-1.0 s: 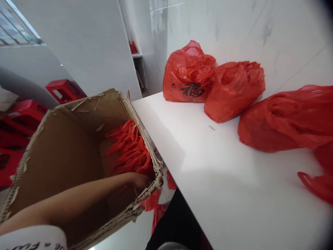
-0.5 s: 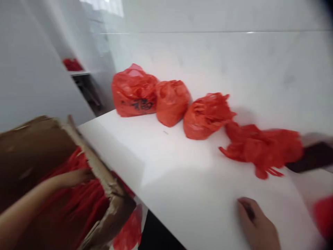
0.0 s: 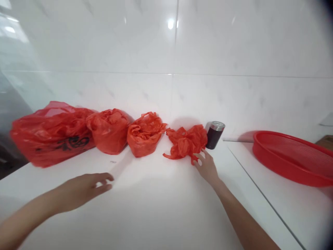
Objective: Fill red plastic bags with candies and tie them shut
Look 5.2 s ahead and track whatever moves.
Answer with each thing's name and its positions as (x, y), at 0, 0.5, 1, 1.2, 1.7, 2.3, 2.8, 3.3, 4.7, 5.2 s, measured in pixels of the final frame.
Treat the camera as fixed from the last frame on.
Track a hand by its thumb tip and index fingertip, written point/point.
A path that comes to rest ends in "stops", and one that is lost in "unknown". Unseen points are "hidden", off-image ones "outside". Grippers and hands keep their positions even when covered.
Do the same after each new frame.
red plastic bag: (183, 147) (196, 160) (207, 172) (204, 174) (215, 188) (189, 194) (194, 193) (190, 193) hidden (204, 215)
red plastic colander basket: hidden outside outside outside outside outside outside outside (312, 214) (314, 212)
handful of wrapped candies: hidden hidden (310, 210) (310, 210) (310, 210) (310, 210) (310, 210) (310, 210) (251, 178) (260, 166)
left hand: (120, 182)/(122, 176) (177, 162)/(177, 156) (201, 174)/(201, 162) (179, 167)/(182, 153) (212, 184)/(212, 180) (163, 179)/(163, 183) (181, 197)/(181, 196) (167, 188)/(172, 179) unknown
right hand: (195, 162)/(193, 157) (225, 167)/(221, 166) (225, 163)/(222, 159) (232, 168)/(228, 160) (222, 166)/(214, 157) (211, 198)/(207, 186) (224, 186)/(221, 170) unknown

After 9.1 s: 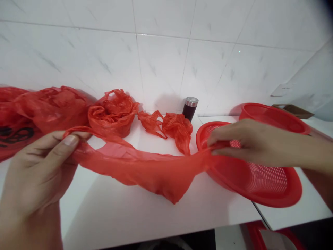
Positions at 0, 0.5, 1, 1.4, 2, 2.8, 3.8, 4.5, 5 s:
red plastic bag: (153, 172) (165, 160) (153, 170) (137, 166) (151, 172) (144, 173) (146, 166) (149, 172) (148, 173)
left hand: (78, 136)/(82, 134) (87, 125)/(98, 119) (167, 131)/(164, 144) (153, 137)/(154, 148) (151, 143)/(158, 137) (130, 150)/(132, 155) (132, 148)/(131, 150) (148, 151)/(147, 154) (149, 149)/(148, 153)
right hand: (218, 152)/(218, 153) (221, 108)/(213, 92) (152, 120)/(143, 102) (155, 154)/(154, 146) (157, 142)/(154, 148) (156, 163)/(158, 162) (164, 161)/(162, 162) (160, 161)/(162, 162) (157, 162)/(163, 166)

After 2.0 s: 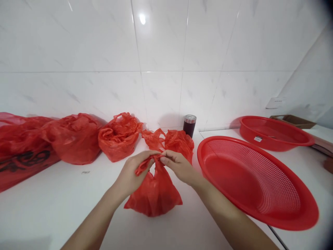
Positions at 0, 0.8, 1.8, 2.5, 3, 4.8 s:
red plastic bag: (154, 190) (148, 193) (150, 186) (154, 191) (152, 192) hidden
left hand: (154, 161)/(160, 156) (135, 169)/(137, 174) (136, 167)/(136, 169) (152, 169)/(151, 172) (153, 167)/(152, 172) unknown
right hand: (159, 160)/(157, 166) (159, 182)/(162, 181) (168, 180)/(166, 181) (164, 180)/(166, 181) (161, 181)/(167, 185) (169, 179)/(168, 177)

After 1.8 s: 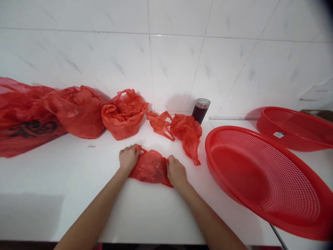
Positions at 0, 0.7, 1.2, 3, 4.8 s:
red plastic bag: (151, 167) (155, 173) (153, 174) hidden hidden
red plastic colander basket with sticker: (297, 129) (297, 129) (297, 129) (297, 129) (317, 131)
left hand: (139, 147)/(138, 149) (154, 152)/(154, 155) (156, 150)/(154, 155) unknown
right hand: (170, 164)/(168, 165) (166, 163)/(167, 165) (163, 165)/(168, 169) (171, 165)/(170, 162) (332, 142)/outside

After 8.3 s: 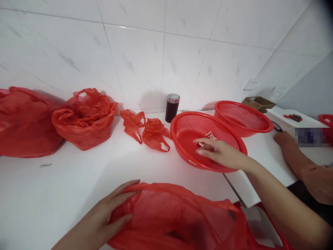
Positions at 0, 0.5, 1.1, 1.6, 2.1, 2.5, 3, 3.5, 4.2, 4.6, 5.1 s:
red plastic bag: (177, 219) (177, 215) (170, 197) (159, 194) (162, 193) (160, 190) (161, 190) (152, 195) (158, 202) (144, 207) (125, 217)
handful of wrapped candies: (202, 144) (202, 153) (171, 159) (150, 194) (150, 194) (150, 194) (150, 194) hidden hidden hidden hidden
handful of red and white candy packets: (211, 137) (211, 137) (211, 137) (211, 137) (209, 161) (207, 164) (180, 154) (152, 189) (143, 198) stops
small red and gold candy: hidden hidden hidden hidden hidden hidden hidden (190, 160) (194, 153) hidden hidden
left hand: (129, 216)/(140, 190) (128, 209)/(137, 187) (139, 198)/(141, 171) (136, 197)/(138, 172) (133, 198)/(140, 179) (127, 195)/(127, 173) (122, 199)/(124, 196) (116, 203)/(120, 197) (114, 224)/(119, 196) (97, 230)/(103, 198) (40, 229)/(59, 214)
right hand: (202, 149)/(195, 140) (204, 158)/(200, 153) (170, 171)/(162, 161) (176, 195)/(151, 186) (207, 163)/(199, 142) (212, 166)/(207, 163) (178, 165)/(174, 156) (160, 198)/(152, 183) (196, 154)/(195, 157) (175, 198)/(170, 192) (197, 151)/(193, 152)

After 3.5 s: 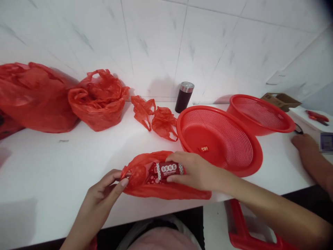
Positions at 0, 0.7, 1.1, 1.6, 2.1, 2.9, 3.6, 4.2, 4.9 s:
red plastic bag: (162, 177) (168, 184) (155, 186) (144, 190) (122, 183) (117, 159) (125, 168) (127, 177) (139, 177)
handful of red and white candy packets: (165, 171) (158, 178) (158, 178) (158, 178) hidden hidden hidden hidden hidden
left hand: (128, 179)/(131, 176) (127, 197)/(130, 174) (112, 200)/(116, 174) (67, 189)/(81, 180) unknown
right hand: (170, 180)/(163, 167) (206, 145)/(205, 149) (185, 183)/(179, 177) (216, 140)/(211, 140) (197, 123)/(184, 120) (148, 168)/(146, 171) (159, 157)/(164, 152) (140, 156)/(137, 157) (152, 149)/(147, 149)

